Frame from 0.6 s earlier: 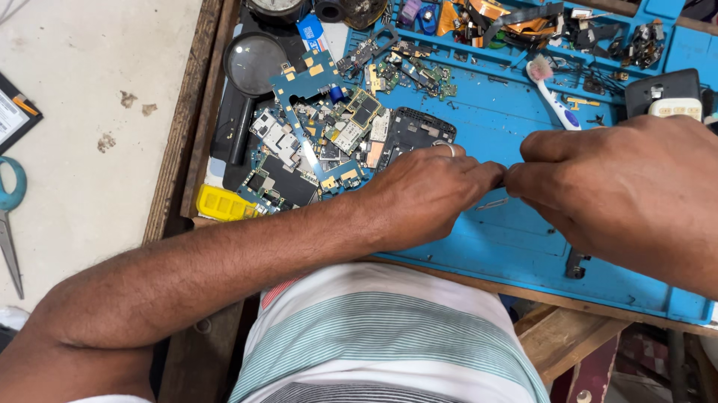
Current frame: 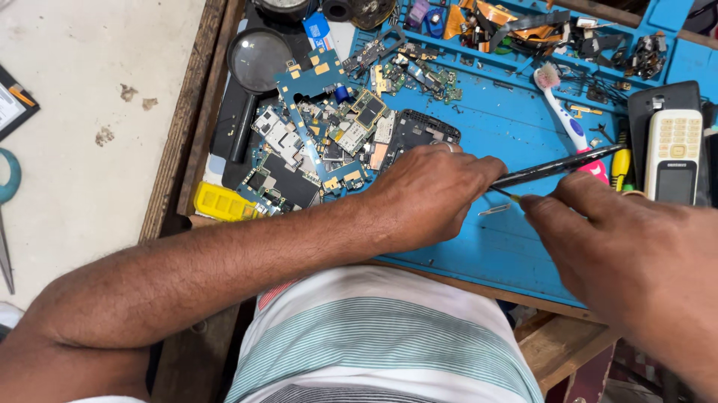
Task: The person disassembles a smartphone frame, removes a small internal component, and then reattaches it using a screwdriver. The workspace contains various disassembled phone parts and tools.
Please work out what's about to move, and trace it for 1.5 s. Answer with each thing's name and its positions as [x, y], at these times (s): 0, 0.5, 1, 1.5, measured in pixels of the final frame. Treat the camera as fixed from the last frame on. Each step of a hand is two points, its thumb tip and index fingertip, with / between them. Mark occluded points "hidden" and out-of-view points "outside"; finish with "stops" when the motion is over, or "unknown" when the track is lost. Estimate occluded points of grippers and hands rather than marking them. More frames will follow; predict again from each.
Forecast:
black smartphone frame: [538, 171] [501, 180] [536, 161] [517, 119]
yellow-handled screwdriver: [515, 198] [538, 183] [574, 217] [634, 199]
left hand: [465, 192]/[484, 182] [459, 190]/[480, 177] [474, 192]/[503, 150] [498, 145]/[504, 122]
right hand: [552, 237]/[531, 203] [544, 195]/[514, 175] [558, 229]/[557, 206] [588, 179]/[637, 136]

